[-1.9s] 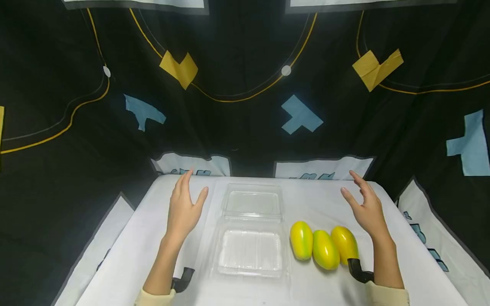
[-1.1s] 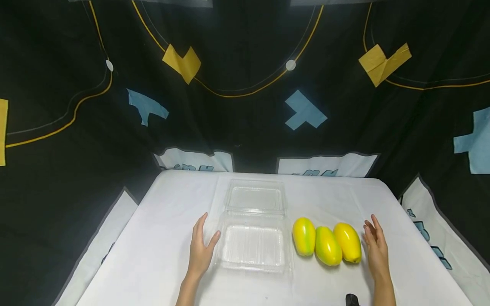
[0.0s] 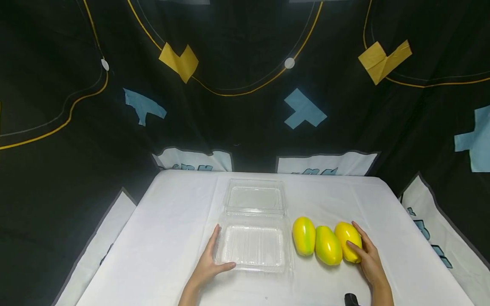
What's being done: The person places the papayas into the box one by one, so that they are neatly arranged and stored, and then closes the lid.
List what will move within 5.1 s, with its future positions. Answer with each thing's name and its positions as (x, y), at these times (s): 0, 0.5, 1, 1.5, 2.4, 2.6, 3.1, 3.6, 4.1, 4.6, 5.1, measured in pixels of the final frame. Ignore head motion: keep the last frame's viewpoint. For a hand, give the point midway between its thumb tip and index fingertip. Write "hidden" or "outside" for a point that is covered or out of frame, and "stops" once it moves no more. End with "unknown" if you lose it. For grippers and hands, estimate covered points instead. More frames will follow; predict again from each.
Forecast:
yellow papaya: (348, 241) (349, 242) (351, 242) (353, 240) (313, 215) (297, 214) (263, 216) (240, 224) (236, 232) stops
right hand: (342, 229) (343, 229) (347, 229) (351, 226) (314, 207) (297, 205) (262, 209) (238, 216) (230, 223) stops

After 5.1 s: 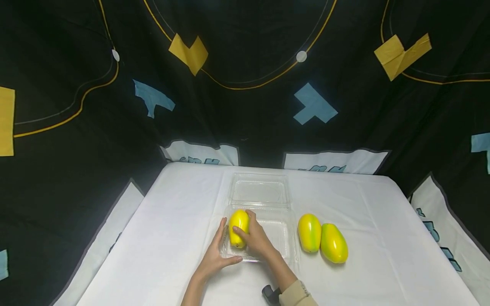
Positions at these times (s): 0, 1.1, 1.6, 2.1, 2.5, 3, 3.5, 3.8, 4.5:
right hand: (234, 217) (261, 209) (309, 203) (337, 212) (341, 220) (340, 225) (333, 231) (330, 233) (329, 235)

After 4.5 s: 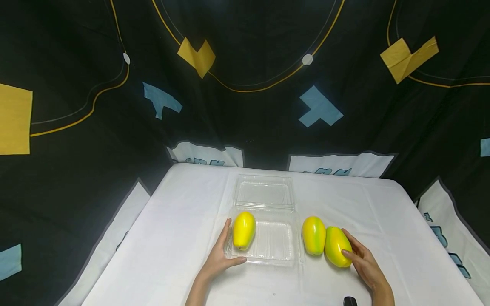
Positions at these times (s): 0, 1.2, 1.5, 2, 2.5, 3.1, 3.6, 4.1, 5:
yellow-green papaya: (338, 247) (342, 249) (346, 252) (353, 252) (353, 245) (330, 235) (306, 228) (284, 229) (266, 236)
right hand: (334, 238) (339, 240) (343, 241) (352, 241) (352, 236) (329, 229) (306, 224) (283, 224) (262, 228)

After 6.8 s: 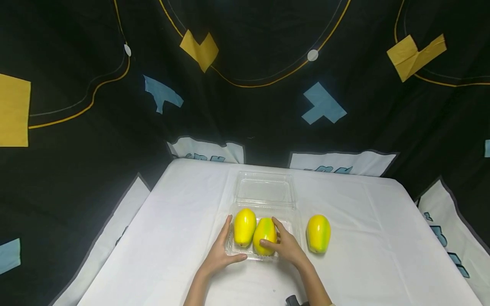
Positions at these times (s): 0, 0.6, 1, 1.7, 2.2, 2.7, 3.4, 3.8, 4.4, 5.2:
right hand: (260, 227) (260, 229) (260, 228) (271, 221) (300, 206) (320, 207) (316, 216) (313, 221) (313, 224) (312, 225)

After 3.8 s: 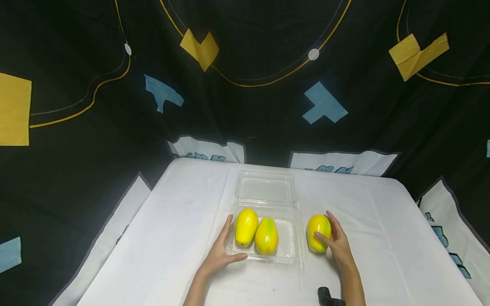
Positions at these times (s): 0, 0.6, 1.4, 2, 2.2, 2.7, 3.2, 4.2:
yellow papaya with green streak: (318, 233) (319, 233) (318, 236) (319, 234) (319, 228) (313, 218) (298, 218) (289, 225)
right hand: (314, 221) (313, 223) (312, 225) (314, 224) (315, 218) (310, 209) (293, 209) (282, 216)

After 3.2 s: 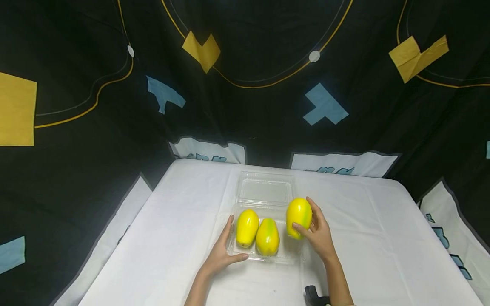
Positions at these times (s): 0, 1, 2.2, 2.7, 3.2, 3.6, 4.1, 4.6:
yellow papaya with green streak: (299, 218) (290, 225) (286, 229) stops
right hand: (294, 210) (283, 216) (282, 220) (289, 216) (298, 202) (304, 181) (305, 174) (297, 184)

